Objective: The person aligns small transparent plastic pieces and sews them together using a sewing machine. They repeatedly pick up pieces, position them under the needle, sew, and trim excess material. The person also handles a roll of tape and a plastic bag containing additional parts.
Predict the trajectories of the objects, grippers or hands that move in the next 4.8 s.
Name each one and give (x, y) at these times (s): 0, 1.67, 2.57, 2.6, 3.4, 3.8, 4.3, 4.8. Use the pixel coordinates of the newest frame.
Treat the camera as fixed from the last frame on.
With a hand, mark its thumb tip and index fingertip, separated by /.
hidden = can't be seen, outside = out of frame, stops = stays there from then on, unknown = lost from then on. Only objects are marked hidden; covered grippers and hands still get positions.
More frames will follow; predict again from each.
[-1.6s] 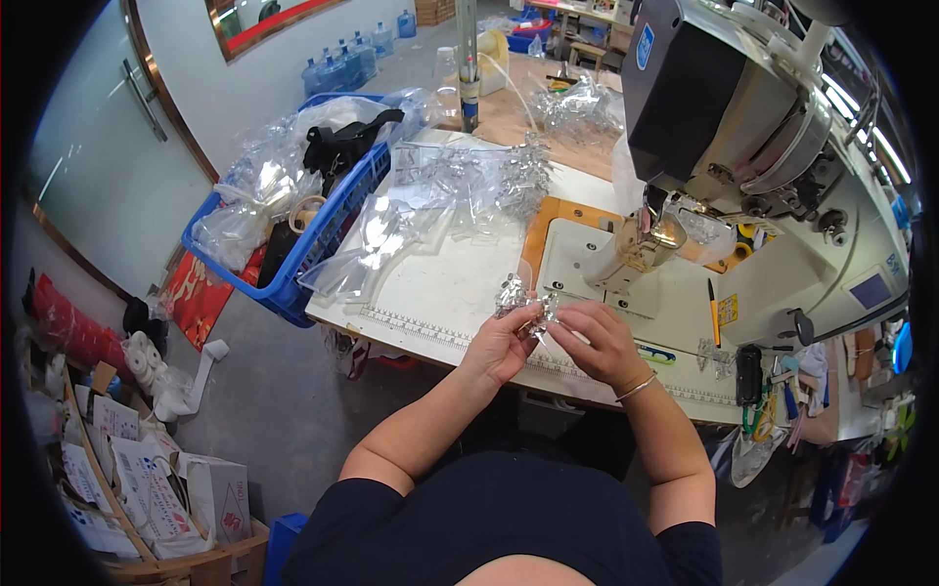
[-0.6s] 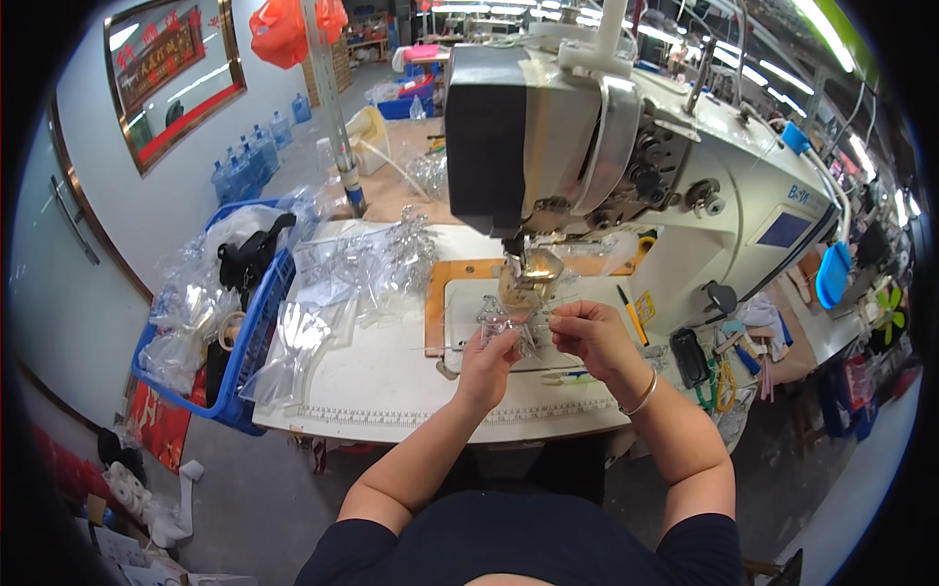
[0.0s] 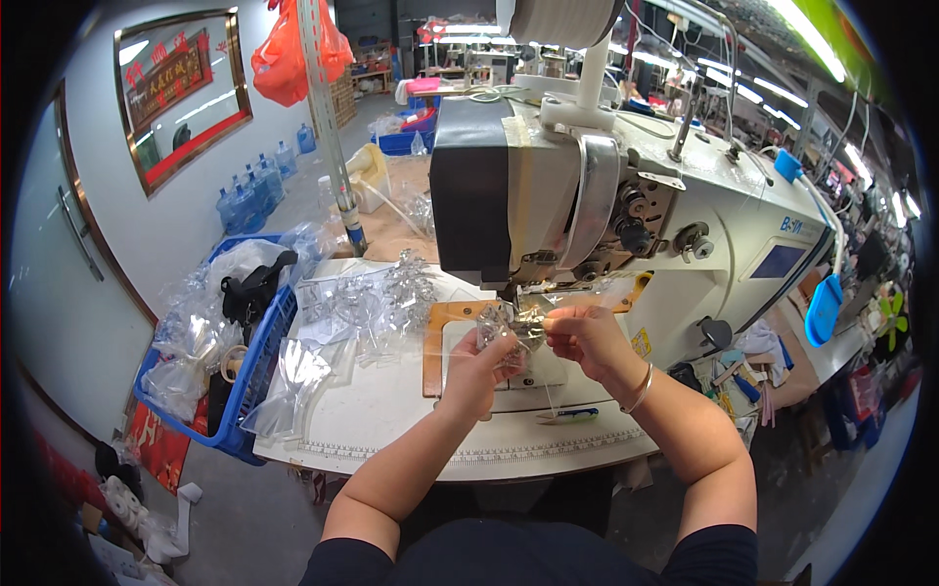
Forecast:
clear plastic piece with silver ornament: (511, 325) (513, 306) (384, 337) (380, 348) (412, 406) (444, 439) (450, 431) (453, 434)
blue and green thread snips: (568, 416) (568, 416) (565, 430) (562, 436) (485, 402) (492, 435) (474, 434) (523, 404)
left hand: (510, 336)/(507, 326) (508, 303)/(506, 287) (386, 342)/(381, 325) (384, 350)/(380, 332) (421, 423)/(417, 399) (441, 458)/(452, 458) (450, 456)/(460, 456) (457, 464)/(467, 462)
right hand: (547, 320)/(548, 319) (540, 293)/(549, 300) (559, 444)/(558, 432) (560, 444)/(558, 433) (462, 416)/(467, 402) (489, 450)/(491, 431) (475, 448)/(481, 434) (499, 416)/(503, 402)

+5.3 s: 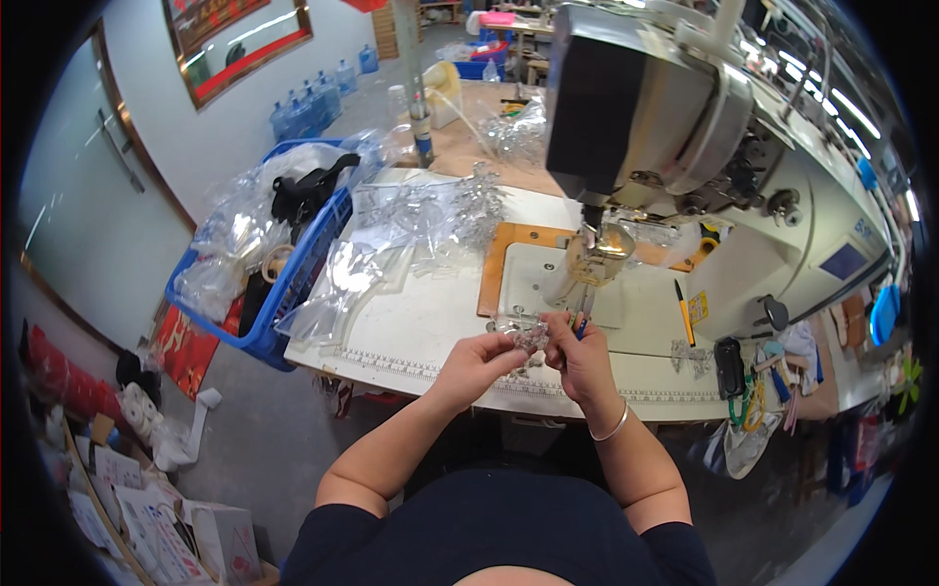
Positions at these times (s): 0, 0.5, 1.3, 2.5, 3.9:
clear plastic piece with silver ornament: (521, 334) (498, 331) (474, 177) hidden hidden
bundle of clear plastic pieces with silver ornaments: (467, 212) (467, 212) (467, 212) (427, 174) (334, 251)
blue and green thread snips: (578, 324) (553, 342) (636, 372) (622, 367) (622, 367)
left hand: (520, 358)/(525, 343) (490, 337)/(494, 321) (470, 177)/(467, 181) (414, 176)/(404, 172) (333, 256)/(338, 228)
right hand: (553, 314)/(547, 320) (548, 310)/(525, 319) (627, 373)/(639, 352) (421, 177)/(453, 155) (335, 283)/(341, 195)

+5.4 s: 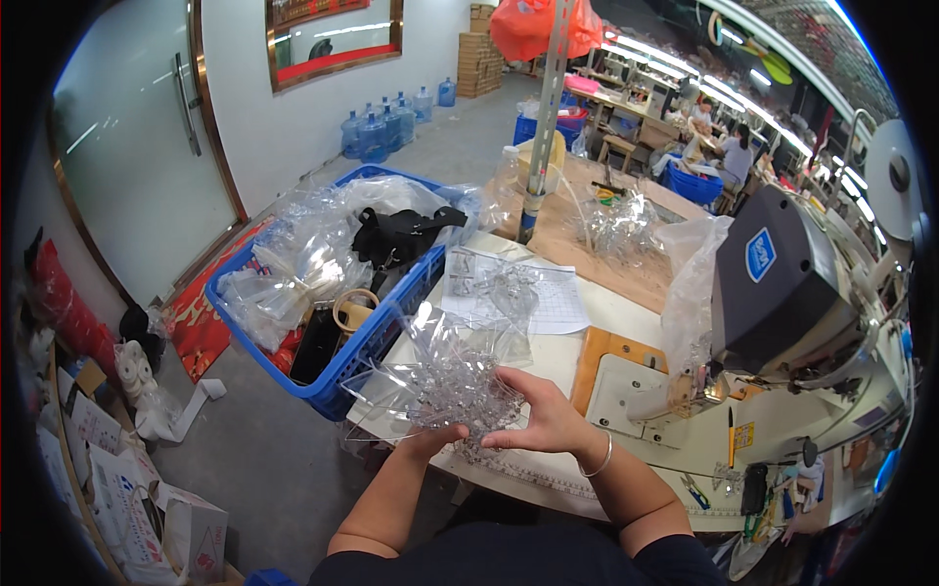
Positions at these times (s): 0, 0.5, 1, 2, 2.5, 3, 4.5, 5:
bundle of clear plastic pieces with silver ornaments: (455, 393) (389, 370) (393, 373) (438, 426) (389, 377) (445, 354) (454, 318) (459, 436)
white plastic tying string: (574, 199) (574, 199) (574, 199) (574, 199) (574, 199) (574, 199) (560, 152) (637, 457)
left hand: (463, 430)/(475, 371) (357, 406)/(403, 344) (349, 399)/(399, 339) (386, 430)/(485, 399) (334, 400)/(401, 327) (390, 390)/(427, 325) (416, 336)/(464, 301) (416, 456)/(474, 396)
right hand: (486, 447)/(489, 373) (507, 251)/(491, 243) (526, 244)/(525, 239) (516, 451)/(476, 444) (509, 270)/(523, 250) (535, 337)/(517, 315) (580, 133)/(570, 134) (696, 568)/(692, 577)

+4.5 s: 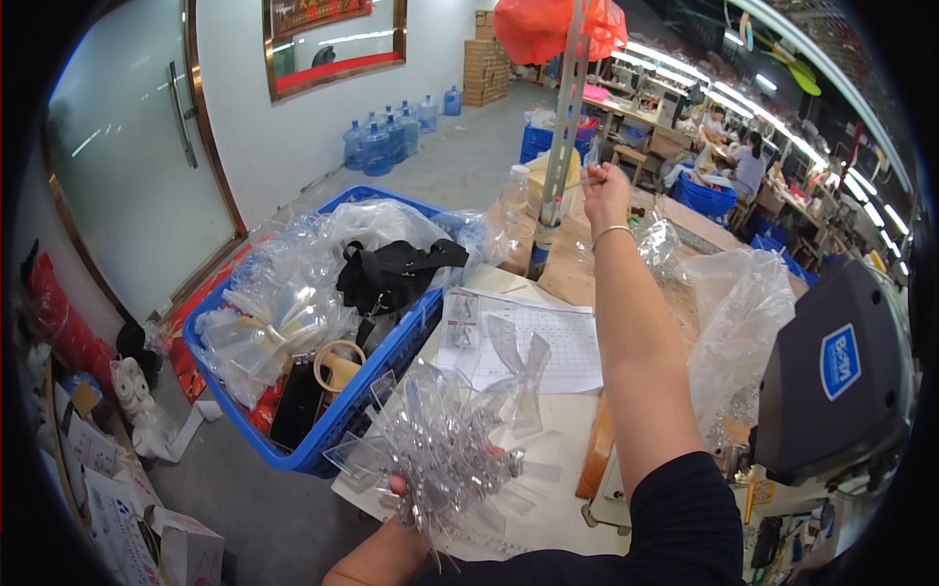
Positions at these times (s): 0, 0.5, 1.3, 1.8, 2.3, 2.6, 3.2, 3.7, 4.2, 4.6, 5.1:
bundle of clear plastic pieces with silver ornaments: (445, 457) outside outside outside outside outside outside outside outside outside outside
white plastic tying string: (582, 182) outside hidden hidden outside outside outside outside outside outside outside
left hand: (393, 487)/(459, 426) outside/(468, 563) outside outside outside unknown

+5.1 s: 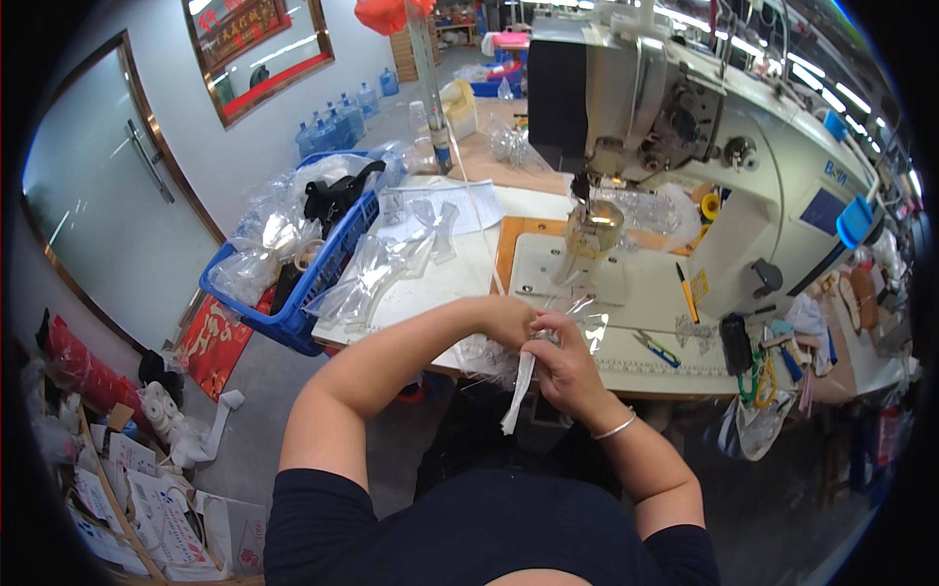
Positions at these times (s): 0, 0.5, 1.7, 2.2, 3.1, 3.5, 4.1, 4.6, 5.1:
bundle of clear plastic pieces with silver ornaments: (496, 356) (460, 289) (383, 211) (369, 202) (380, 209) (381, 217) (387, 173) (379, 176) (399, 168)
white plastic tying string: (524, 369) (496, 238) (419, 180) (401, 187) (409, 213) (413, 183) (400, 154) (409, 149) (420, 170)
left hand: (522, 357)/(530, 338) (480, 217)/(490, 222) (411, 194)/(404, 182) (393, 188)/(395, 182) (378, 218)/(379, 212) (407, 182)/(405, 163) (408, 166)/(412, 168) (408, 145)/(410, 153) (419, 144)/(418, 149)
right hand: (529, 363)/(526, 354) (495, 257)/(495, 266) (413, 163)/(408, 189) (403, 176)/(406, 193) (444, 172)/(441, 189) (418, 186)/(419, 203) (402, 153)/(408, 156) (408, 158)/(405, 156) (414, 192)/(423, 191)

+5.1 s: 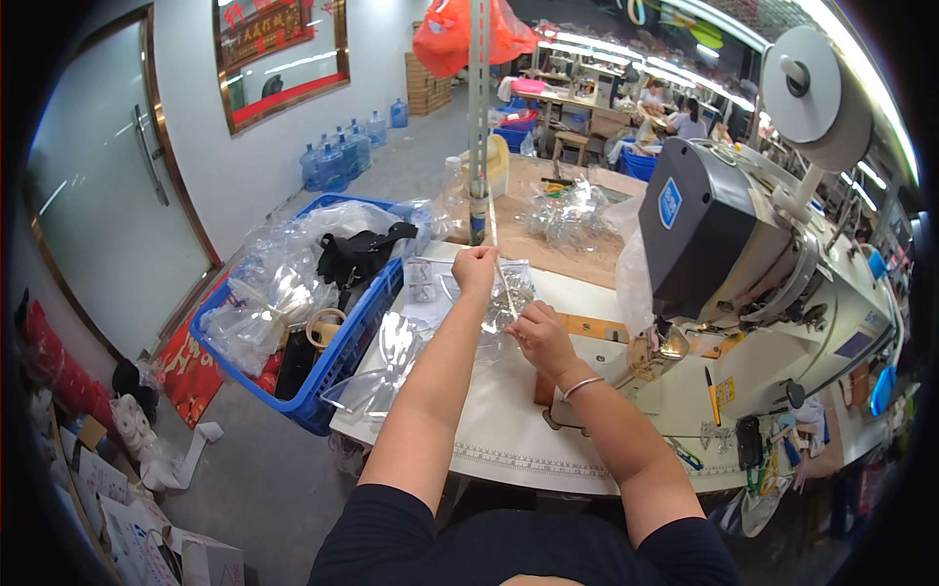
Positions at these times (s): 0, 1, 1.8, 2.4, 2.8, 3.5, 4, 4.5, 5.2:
bundle of clear plastic pieces with silver ornaments: (505, 308) (490, 287) (511, 278) (564, 218) (546, 265) stops
blue and green thread snips: (685, 453) hidden (546, 254) (692, 434) (699, 430) (705, 449) stops
white plastic tying string: (506, 293) (491, 235) (516, 251) hidden hidden hidden hidden hidden hidden
roll of tan tape: (327, 328) (327, 328) (327, 328) (327, 328) (327, 328) hidden hidden (323, 342) (517, 398)
left hand: (496, 248)/(493, 253) (486, 214)/(486, 217) (515, 296)/(496, 258) (563, 247)/(537, 210) (560, 316)/(542, 284) (475, 470)/(460, 443) (645, 447)/(651, 422) (316, 372)/(322, 363) (549, 453)/(552, 443)
right hand: (509, 332)/(522, 333) (541, 301)/(540, 276) (536, 258)/(543, 247) (694, 437)/(701, 428) (706, 441)/(712, 427) (669, 470)/(673, 464) (778, 505)/(779, 504) (759, 452)/(764, 447) (591, 426)/(592, 405)

